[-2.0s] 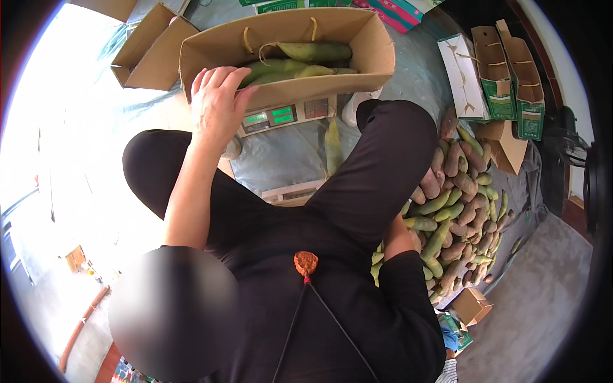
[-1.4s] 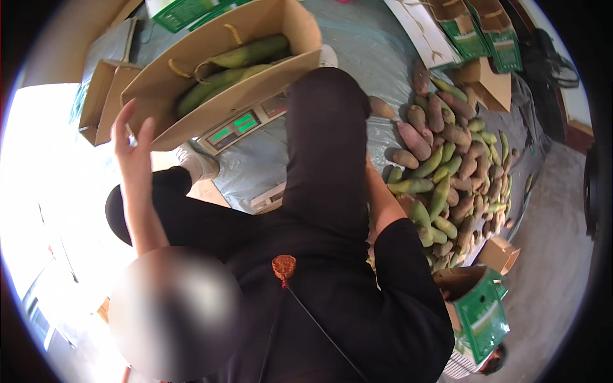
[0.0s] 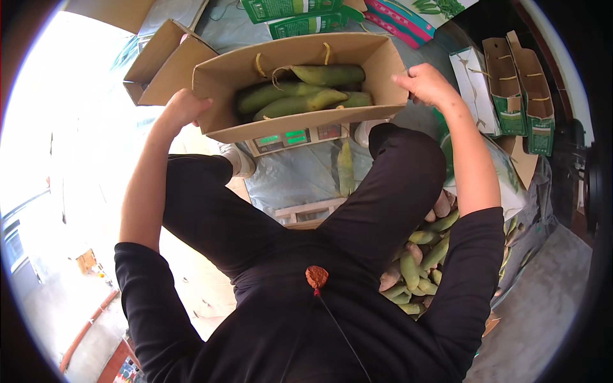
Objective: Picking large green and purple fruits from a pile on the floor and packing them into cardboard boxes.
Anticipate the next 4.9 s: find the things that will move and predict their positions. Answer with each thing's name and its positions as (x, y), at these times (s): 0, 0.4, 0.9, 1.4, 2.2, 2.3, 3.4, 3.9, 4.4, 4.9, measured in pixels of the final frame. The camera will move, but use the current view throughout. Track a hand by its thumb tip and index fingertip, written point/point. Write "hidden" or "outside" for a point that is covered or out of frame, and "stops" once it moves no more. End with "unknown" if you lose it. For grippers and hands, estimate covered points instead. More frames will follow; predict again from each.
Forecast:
cardboard box filled with green radishes: (300, 86) (293, 75) (178, 89) (194, 231) (217, 238) (200, 239) hidden hidden hidden hidden
green and white carton with yellow handles: (493, 177) (493, 177) (493, 177) (493, 177) (493, 177) (493, 177) (458, 198) (464, 202) (490, 102) (308, 65)
left hand: (210, 101)/(202, 112) (195, 98)/(191, 111) (117, 165)/(122, 165) (179, 283)/(182, 284) (214, 178)/(210, 169) (215, 176)/(218, 167) (219, 242)/(219, 241) (180, 150)/(183, 143) (192, 120)/(196, 103) (244, 136)/(247, 105)
right hand: (395, 79)/(408, 90) (390, 62)/(400, 67) (228, 29)/(248, 23) (184, 193)/(185, 187) (406, 89)/(409, 89) (433, 116)/(434, 116) (464, 178)/(472, 168) (462, 199)/(465, 189) (482, 133)/(487, 125) (286, 103)/(284, 102)

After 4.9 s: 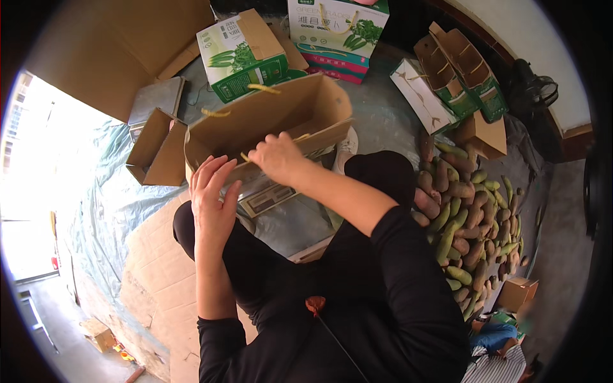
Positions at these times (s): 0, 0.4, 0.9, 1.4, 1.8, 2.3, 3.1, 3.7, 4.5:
green and white carton with yellow handles: (268, 126) (269, 141) (278, 144) (280, 141) (273, 140) (269, 141) (262, 149) (266, 150) (269, 144)
left hand: (234, 185)/(232, 162) (248, 196)/(245, 167) (259, 191)/(257, 162) (258, 177)/(256, 170) (255, 181)/(253, 175) (257, 180)/(255, 174) (260, 180)/(257, 177) (253, 178)/(249, 173) (251, 178)/(246, 169)
right hand: (260, 160)/(260, 160) (283, 156)/(276, 146) (392, 173)/(392, 168) (340, 222)/(343, 216) (332, 211)/(336, 211) (357, 217)/(361, 218) (301, 128)/(286, 110) (324, 114)/(318, 104) (399, 257)/(400, 245)

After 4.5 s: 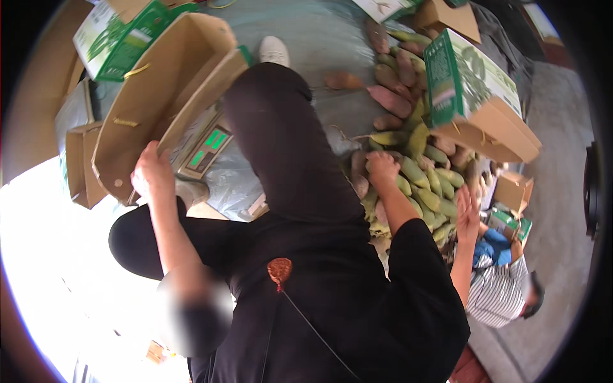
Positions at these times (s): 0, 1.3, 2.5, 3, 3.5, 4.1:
large green radish: hidden (215, 27) (189, 87) stops
green radish: hidden hidden (418, 138) (412, 125) outside hidden
left hand: (165, 153)/(157, 145) (172, 154)/(170, 149) (163, 152)/(156, 148) (162, 154)/(155, 149) (168, 152)/(163, 148) (163, 147)/(155, 145)
right hand: (375, 170)/(373, 156) (185, 32)/outside (384, 153)/(385, 144) (398, 162)/(406, 143) (223, 22)/outside (122, 174)/(116, 155)

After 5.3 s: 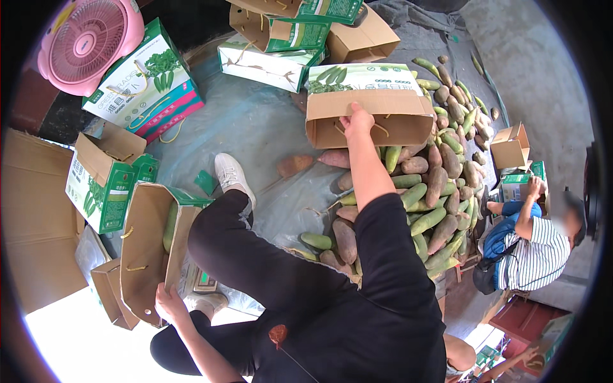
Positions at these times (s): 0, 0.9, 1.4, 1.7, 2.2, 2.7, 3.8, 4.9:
empty green and white carton: (369, 105) (25, 197) (45, 251) (77, 185) stops
tapered light green radish: (374, 193) (374, 193) (374, 193) (374, 193) (374, 193) (374, 193) (372, 183) (138, 199)
left hand: (171, 288)/(167, 287) (176, 288)/(178, 290) (182, 290)/(183, 291) (179, 290)/(182, 291) (177, 291)/(175, 289) (171, 287)/(166, 285) (172, 288)/(165, 286) (180, 288)/(176, 288)
right hand: (352, 101)/(354, 104) (89, 208)/(85, 200) (37, 224)/(38, 215) (81, 171)/(77, 147) (116, 174)/(113, 160) (330, 216)/(331, 215) (372, 191)/(380, 177) (133, 213)/(123, 184)

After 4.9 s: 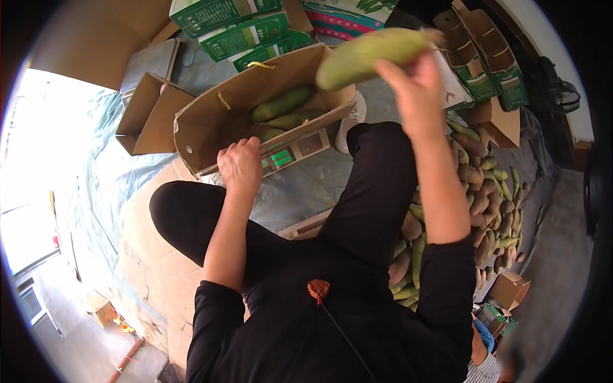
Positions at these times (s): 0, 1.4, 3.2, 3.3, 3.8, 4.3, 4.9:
green and white carton with yellow handles: (261, 107) (272, 106) (266, 109) (260, 111) (272, 113) (270, 109) (267, 109)
tapered light green radish: (374, 57) (257, 118) stops
long green radish: hidden (428, 212) (334, 73) (304, 93) (298, 109) stops
right hand: (380, 61)/(393, 39) (403, 212)/(409, 207) (342, 65)/(338, 54) (298, 93)/(298, 82) (414, 128)/(416, 114) (374, 211)/(375, 206) (407, 226)/(422, 215)

